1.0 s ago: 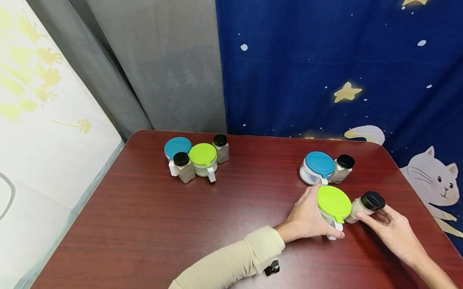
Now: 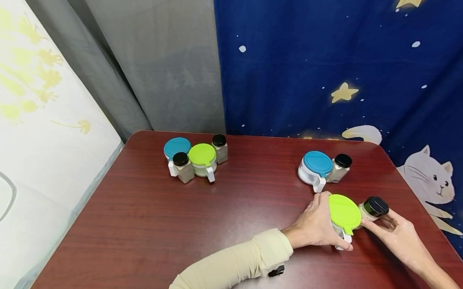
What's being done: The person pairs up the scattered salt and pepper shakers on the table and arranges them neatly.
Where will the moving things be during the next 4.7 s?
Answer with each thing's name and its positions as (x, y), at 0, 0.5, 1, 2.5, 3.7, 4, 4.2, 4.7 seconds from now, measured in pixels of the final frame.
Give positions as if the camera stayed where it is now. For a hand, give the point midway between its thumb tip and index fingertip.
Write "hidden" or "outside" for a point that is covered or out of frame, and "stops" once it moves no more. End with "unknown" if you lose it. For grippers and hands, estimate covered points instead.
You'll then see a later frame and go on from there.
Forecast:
left hand: (338, 221) (337, 220) (330, 220) (287, 192) (252, 192) (245, 190) (238, 192) (222, 182)
right hand: (360, 214) (366, 211) (383, 208) (352, 185) (296, 188) (283, 191) (274, 192) (262, 188)

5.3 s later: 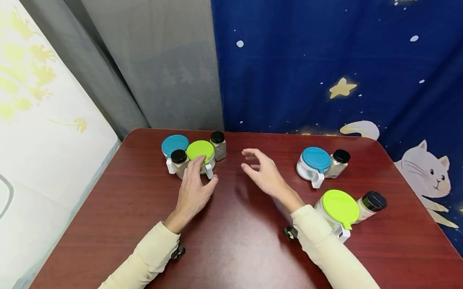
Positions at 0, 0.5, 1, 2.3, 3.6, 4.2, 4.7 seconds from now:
green-lidded seasoning pot: (202, 155) (202, 155) (202, 155) (206, 167) (209, 170) stops
square black-capped shaker: (218, 145) (218, 145) (218, 145) (224, 155) (227, 157) stops
right hand: (238, 158) (226, 145) (218, 144) (221, 151) (222, 154) (222, 158) (222, 160)

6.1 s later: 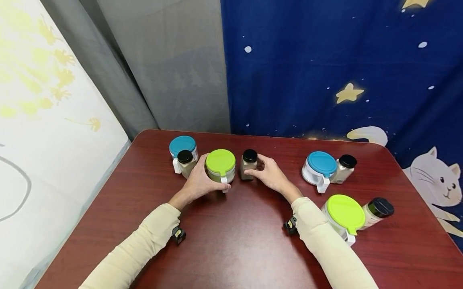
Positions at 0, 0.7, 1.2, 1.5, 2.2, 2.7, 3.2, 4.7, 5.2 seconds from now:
green-lidded seasoning pot: (221, 165) (228, 167) (234, 166) (236, 165) (248, 162) (251, 162) (255, 161) (262, 162) (262, 161)
square black-capped shaker: (249, 164) (253, 165) (256, 166) (259, 165) (271, 162) (273, 161) (277, 161) (283, 162) (283, 162)
left hand: (217, 169) (224, 170) (229, 169) (232, 168) (244, 165) (246, 164) (250, 163) (257, 165) (256, 161)
right hand: (241, 166) (245, 166) (248, 166) (250, 165) (262, 159) (264, 159) (268, 159) (280, 158) (281, 156)

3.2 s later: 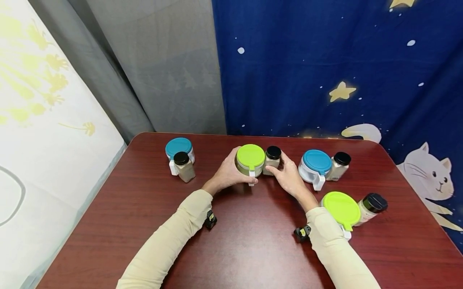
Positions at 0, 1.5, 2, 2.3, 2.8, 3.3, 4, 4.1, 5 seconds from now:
left hand: (246, 163) (253, 165) (252, 161) (252, 157) (251, 148) (247, 145) (240, 146) (238, 146) (222, 152)
right hand: (264, 158) (276, 157) (276, 156) (276, 152) (278, 149) (275, 145) (262, 143) (259, 144) (240, 156)

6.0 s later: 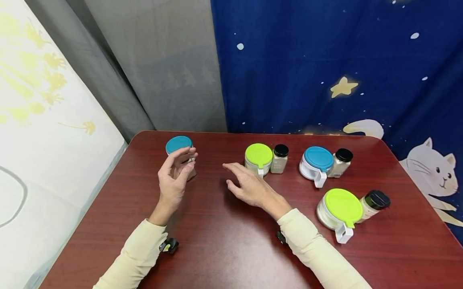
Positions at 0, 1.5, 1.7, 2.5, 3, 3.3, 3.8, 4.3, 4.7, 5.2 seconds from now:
square black-capped shaker: (187, 167) (187, 167) (187, 167) (186, 165) (191, 166) (196, 166) (199, 161) (198, 155) stops
left hand: (186, 156) (167, 155) (167, 154) (169, 157) (169, 160) (171, 159) (168, 158) (170, 158) stops
right hand: (221, 174) (193, 181) (193, 177) (179, 168) (184, 168) (191, 164) (194, 158) (194, 152) stops

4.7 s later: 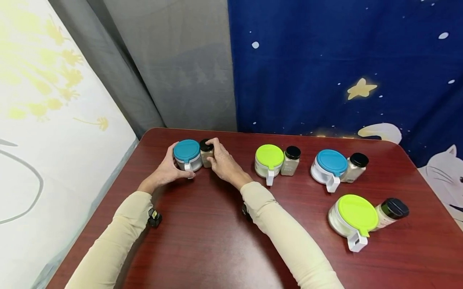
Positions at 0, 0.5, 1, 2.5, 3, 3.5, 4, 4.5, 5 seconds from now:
blue-lidded seasoning pot: (188, 156) (188, 155) (189, 156) (191, 162) (192, 164) (195, 170) (198, 174) (203, 178) (212, 182)
square black-capped shaker: (208, 153) (208, 154) (209, 154) (212, 159) (214, 162) (217, 167) (222, 172) (228, 177) (237, 183)
left hand: (182, 157) (182, 158) (183, 159) (186, 164) (187, 168) (190, 173) (193, 177) (198, 182) (207, 187)
right hand: (202, 150) (202, 150) (202, 151) (206, 155) (208, 159) (212, 164) (216, 169) (222, 176) (232, 182)

